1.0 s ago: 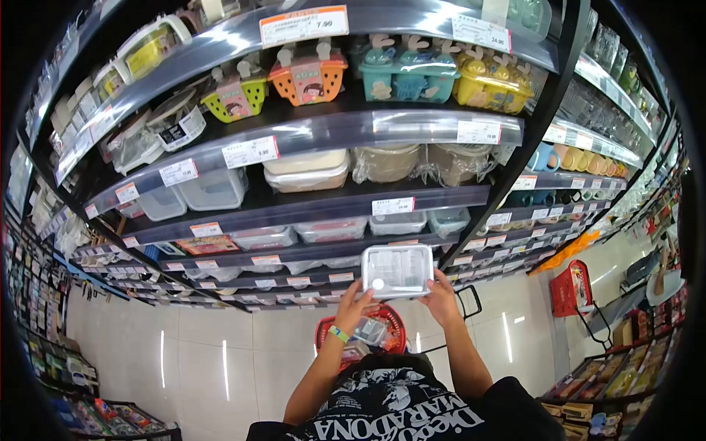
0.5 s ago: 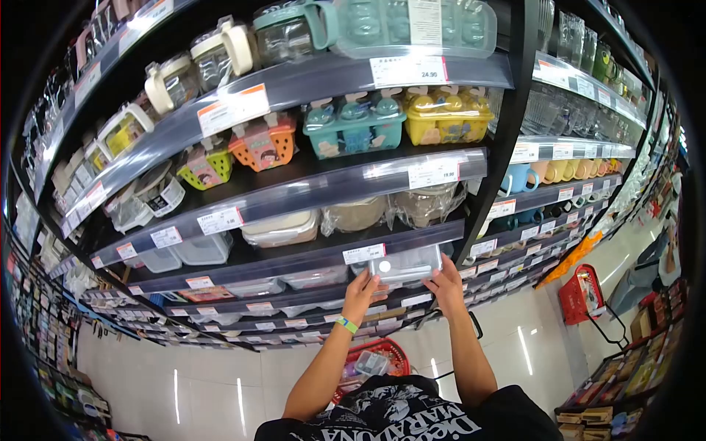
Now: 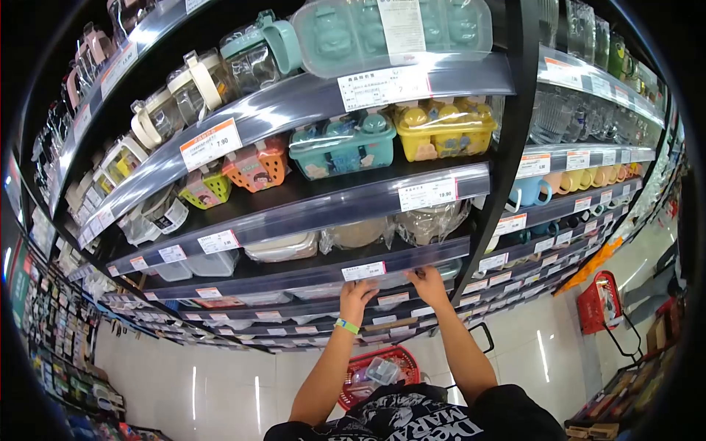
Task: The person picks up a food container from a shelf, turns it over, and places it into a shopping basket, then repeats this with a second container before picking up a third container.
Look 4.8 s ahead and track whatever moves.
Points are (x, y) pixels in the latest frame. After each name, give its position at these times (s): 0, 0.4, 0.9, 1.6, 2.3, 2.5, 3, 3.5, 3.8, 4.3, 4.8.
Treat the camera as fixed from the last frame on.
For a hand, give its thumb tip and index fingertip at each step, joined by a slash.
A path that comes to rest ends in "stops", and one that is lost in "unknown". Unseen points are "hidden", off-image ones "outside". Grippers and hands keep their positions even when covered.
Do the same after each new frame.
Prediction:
clear food container with pale teal labeled lid: (383, 370) (383, 370) (383, 370) (383, 370) (383, 370) (383, 370) (383, 370) (382, 371) (382, 373) (420, 392) (424, 377)
left hand: (364, 281)/(366, 275) (367, 295)/(356, 278) (361, 351)/(360, 339) (339, 430)/(341, 427) outside (360, 440)/(363, 439) (380, 414)/(382, 413) (392, 411)/(395, 410) (393, 418)/(395, 417) (385, 430)/(387, 428) (356, 410)/(359, 407)
right hand: (408, 273)/(414, 265) (406, 276)/(412, 269) (415, 317)/(417, 306) (398, 306)/(406, 283) (421, 397)/(422, 390) (423, 409)/(425, 404) (389, 396)/(392, 396) (383, 373)/(390, 376) (384, 372)/(391, 373) (424, 390)/(441, 389) (433, 383)/(441, 382)

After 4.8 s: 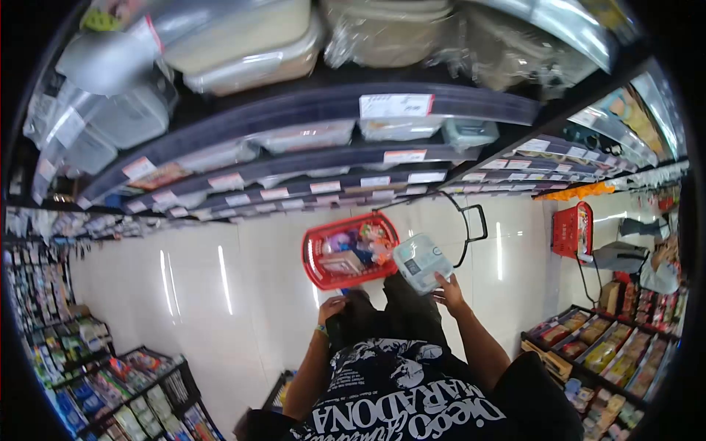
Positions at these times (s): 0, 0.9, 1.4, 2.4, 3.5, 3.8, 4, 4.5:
clear food container with pale teal labeled lid: (422, 262) (445, 229) (478, 173) (470, 127) (475, 131) stops
left hand: (343, 302)/(345, 297) (451, 259)/(447, 253) (489, 215)/(480, 201) (501, 172)/(486, 136) (327, 325)/(327, 320) (329, 292)/(331, 288) (317, 303)/(319, 298) (308, 344)/(315, 342)
right hand: (438, 274)/(441, 272) (477, 271)/(483, 253) (512, 236)/(518, 212) (497, 165)/(505, 151) (448, 318)/(447, 320) (438, 280)/(436, 279) (430, 284)/(429, 284) (424, 321)/(424, 318)

